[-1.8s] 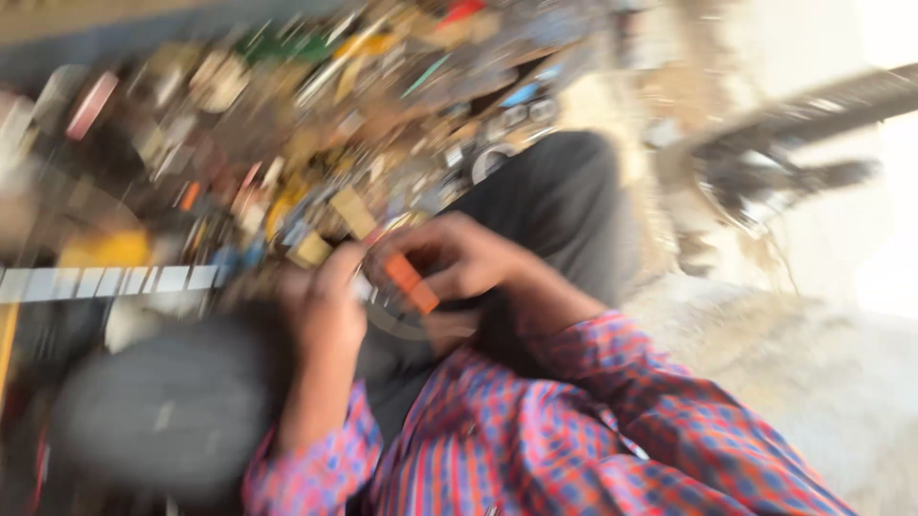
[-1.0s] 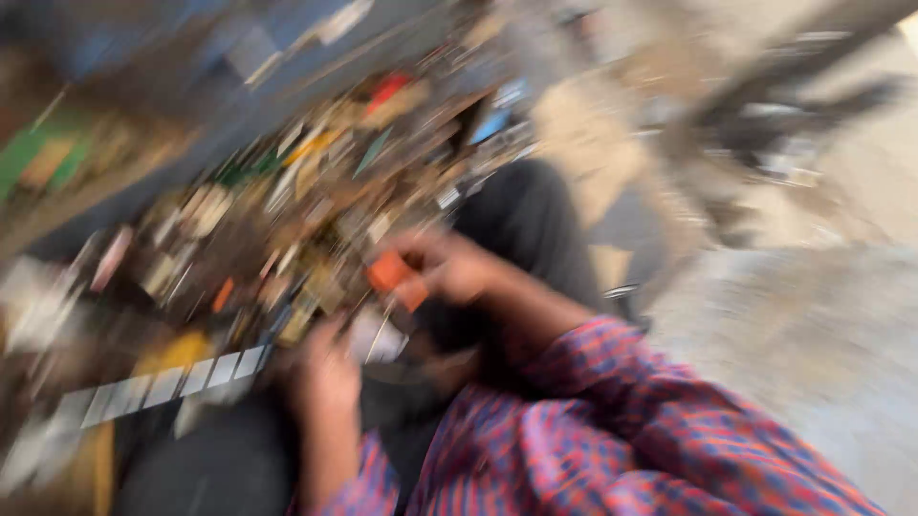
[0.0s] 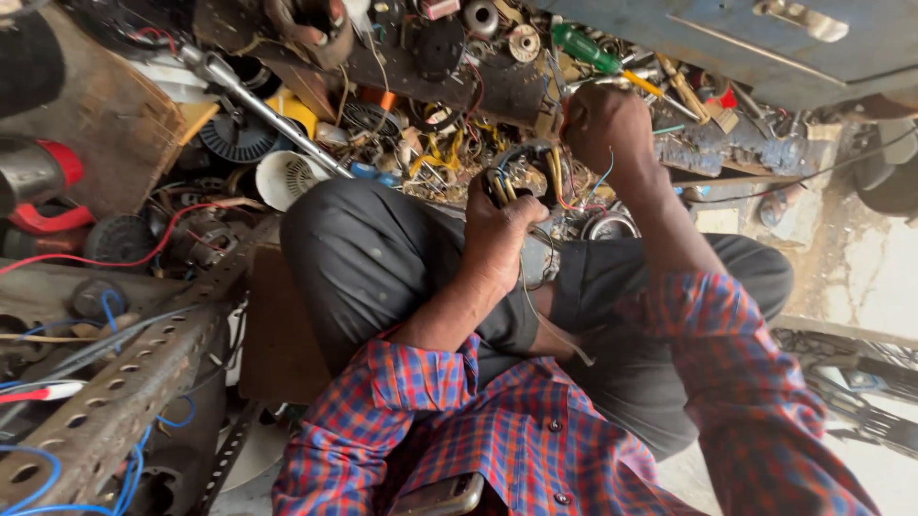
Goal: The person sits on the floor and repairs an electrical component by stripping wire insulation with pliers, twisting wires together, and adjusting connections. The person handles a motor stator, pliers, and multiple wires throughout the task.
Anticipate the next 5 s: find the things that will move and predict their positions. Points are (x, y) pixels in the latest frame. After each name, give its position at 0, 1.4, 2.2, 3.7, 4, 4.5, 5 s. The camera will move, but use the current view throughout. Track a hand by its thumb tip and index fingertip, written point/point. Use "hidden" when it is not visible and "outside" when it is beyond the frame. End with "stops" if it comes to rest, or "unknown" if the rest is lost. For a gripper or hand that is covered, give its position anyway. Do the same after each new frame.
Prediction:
motor stator with coloured wires: (522, 175) (477, 130) (499, 93) (518, 90) (516, 97) (548, 110) (518, 112)
left hand: (541, 210)/(533, 173) (470, 125)/(472, 93) (489, 76)/(484, 36) (502, 133)/(500, 121) (494, 135)/(498, 118) (526, 84)/(537, 82) (496, 75)/(497, 83)
right hand: (574, 118)/(573, 114) (511, 210)/(505, 178) (530, 216)/(543, 194) (518, 122)/(528, 112) (522, 123)/(527, 117) (533, 137)/(549, 121) (514, 160)/(510, 158)

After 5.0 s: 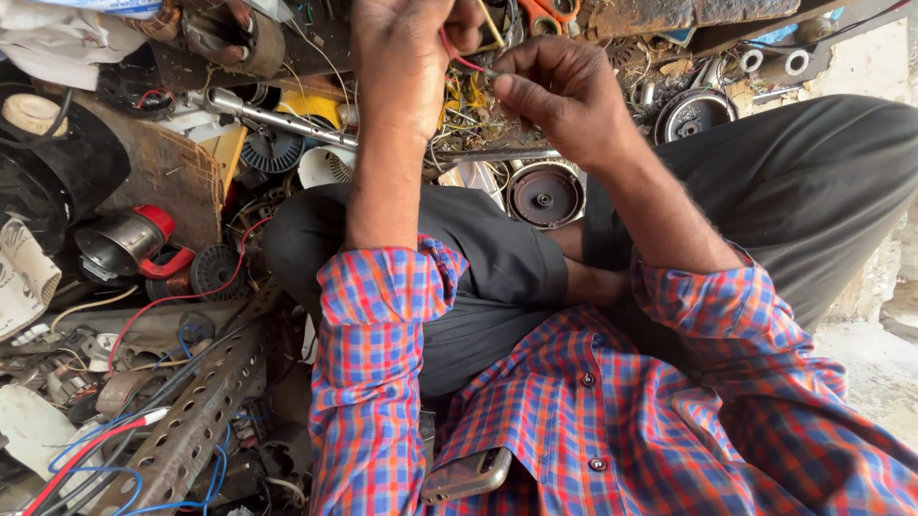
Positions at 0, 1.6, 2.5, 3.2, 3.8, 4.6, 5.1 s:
motor stator with coloured wires: (491, 20) hidden outside outside hidden hidden outside
right hand: (500, 83)/(499, 80) (510, 36)/(511, 38) (491, 42)/(491, 33) (574, 15)/(566, 8) (584, 17)/(577, 20) (591, 23)/(584, 25) outside

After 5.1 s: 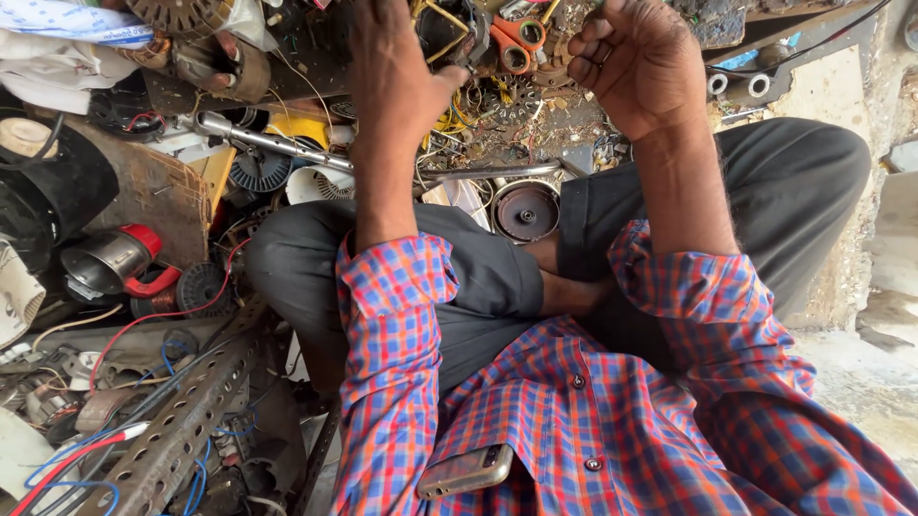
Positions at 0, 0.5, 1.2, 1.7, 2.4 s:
motor stator with coloured wires: (448, 29) (454, 32) (463, 34) stops
left hand: (454, 59)/outside (448, 60)/(435, 51) (463, 57)/(443, 25) (454, 46)/(452, 12) (459, 55)/outside
right hand: (623, 0)/(612, 15) outside/(625, 14) outside/(627, 10) outside/(624, 12) outside/(623, 9)

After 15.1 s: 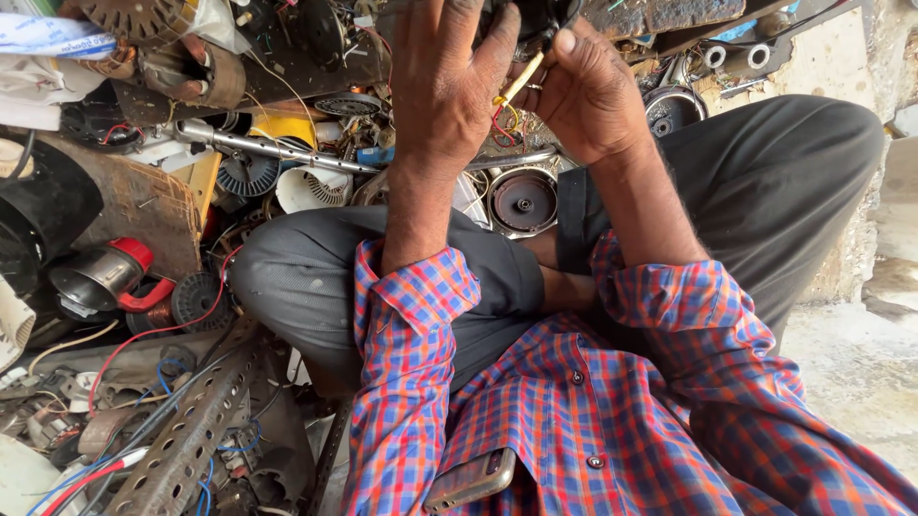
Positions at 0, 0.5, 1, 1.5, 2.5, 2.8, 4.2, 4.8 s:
motor stator with coloured wires: (528, 20) (524, 21) (519, 20) (458, 32) (439, 1) outside outside outside
left hand: (499, 35)/(510, 4) (501, 38)/(509, 2) (500, 41)/outside (453, 39)/(436, 6) (460, 38)/outside (418, 45)/(409, 25) (442, 56)/(426, 50) (452, 63)/(441, 45)
right hand: (570, 38)/(533, 20) (577, 38)/(530, 30) (571, 24)/(529, 32) (505, 66)/(494, 23) (518, 51)/(507, 34) (489, 79)/(492, 73) (481, 93)/(489, 64) (508, 61)/(507, 79)

